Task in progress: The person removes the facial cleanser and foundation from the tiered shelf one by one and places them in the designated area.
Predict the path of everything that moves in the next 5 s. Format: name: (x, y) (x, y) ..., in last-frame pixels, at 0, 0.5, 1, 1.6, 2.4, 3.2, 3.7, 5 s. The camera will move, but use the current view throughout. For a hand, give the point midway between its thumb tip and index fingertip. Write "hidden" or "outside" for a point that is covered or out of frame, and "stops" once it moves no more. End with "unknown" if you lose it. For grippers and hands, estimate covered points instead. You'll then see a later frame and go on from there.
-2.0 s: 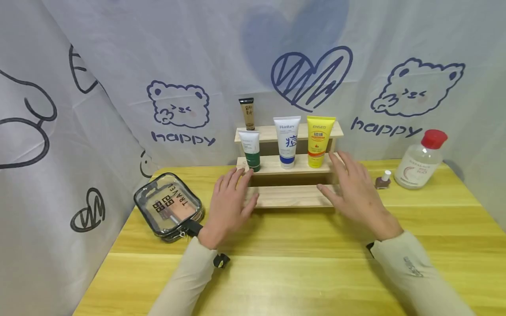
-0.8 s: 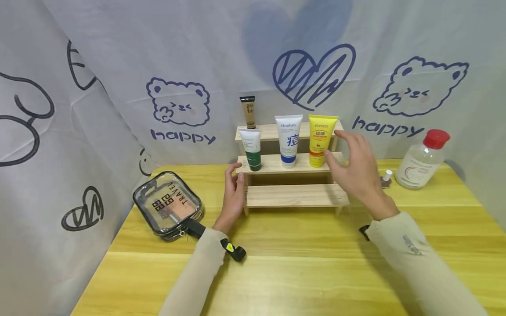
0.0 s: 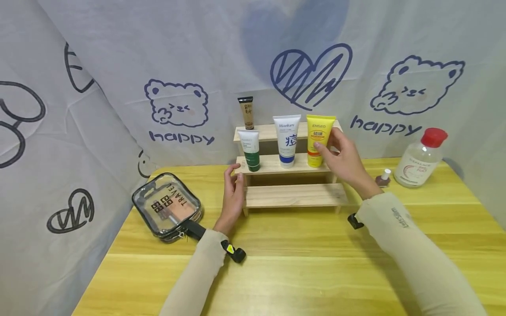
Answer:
yellow cleanser tube: (318, 140) (331, 143) (351, 158) (366, 182) (360, 202) (359, 212) stops
right hand: (312, 136) (324, 137) (342, 151) (357, 174) (353, 189) (353, 197) (354, 188) (301, 137)

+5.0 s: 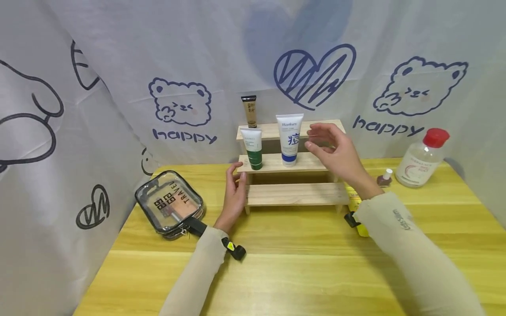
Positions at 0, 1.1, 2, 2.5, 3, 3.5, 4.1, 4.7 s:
white and blue cleanser tube: (289, 140) (297, 143) (351, 158) (368, 178) (378, 198) (381, 211) (383, 216) (380, 214)
right hand: (304, 137) (290, 142) (341, 151) (358, 167) (367, 182) (373, 195) (375, 202) (372, 201)

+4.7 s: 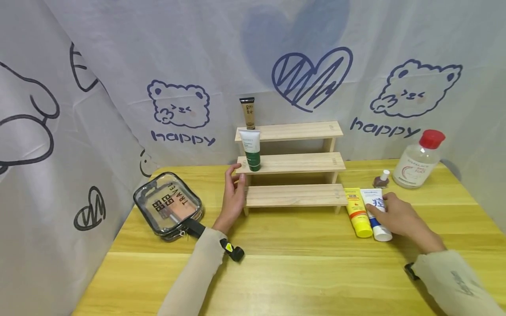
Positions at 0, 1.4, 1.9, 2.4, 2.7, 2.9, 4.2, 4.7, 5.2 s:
white and green cleanser tube: (251, 150) (251, 150) (251, 150) (251, 150) (251, 150) (251, 150) (253, 152) (263, 153) (289, 165)
right hand: (370, 201) (330, 162) (294, 158) (271, 155) (265, 148) (263, 144) (251, 147) (261, 147) (284, 158)

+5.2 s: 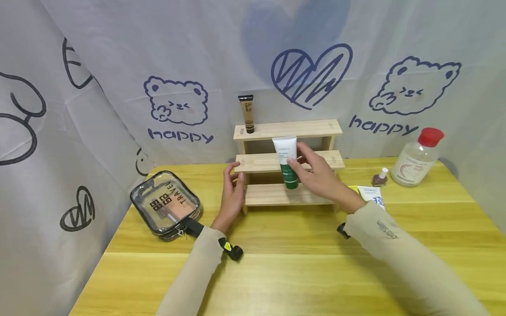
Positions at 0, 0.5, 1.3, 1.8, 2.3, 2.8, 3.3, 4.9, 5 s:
white and green cleanser tube: (288, 162) (317, 167) (357, 175) (378, 178) (388, 187) (393, 194) (396, 206) stops
right hand: (283, 155) (311, 157) (350, 164) (369, 166) (381, 174) (387, 181) (390, 193) stops

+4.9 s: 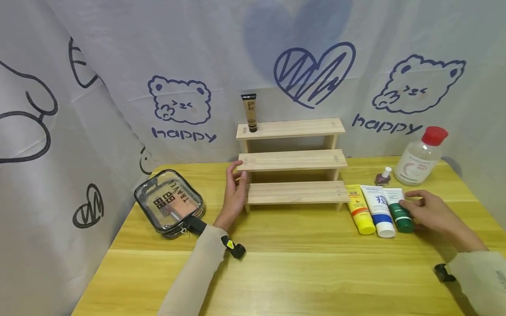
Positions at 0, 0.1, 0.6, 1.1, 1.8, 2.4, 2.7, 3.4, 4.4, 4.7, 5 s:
beige foundation tube with black cap: (251, 112) (251, 112) (251, 112) (251, 112) (251, 112) (251, 112) (251, 112) (251, 112) (273, 117) (279, 123) (288, 133)
right hand: (395, 196) (396, 194) (389, 183) (363, 171) (316, 136) (281, 126) (269, 123) (248, 109) (268, 116) (274, 121) (283, 131)

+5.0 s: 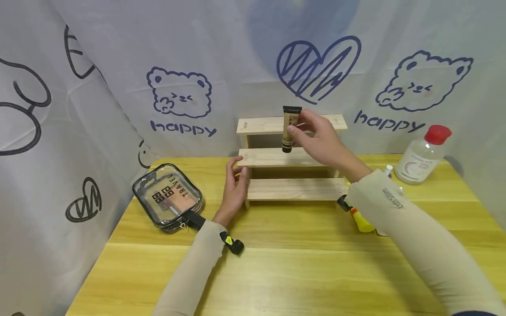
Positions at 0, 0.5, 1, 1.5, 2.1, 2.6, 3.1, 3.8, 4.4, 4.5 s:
beige foundation tube with black cap: (289, 129) (322, 147) (340, 171) (350, 196) (357, 221) (367, 240) (374, 251) (377, 257) stops
right hand: (284, 127) (316, 143) (332, 169) (345, 194) (351, 217) (358, 232) (364, 240) (363, 239) (368, 239) (368, 240)

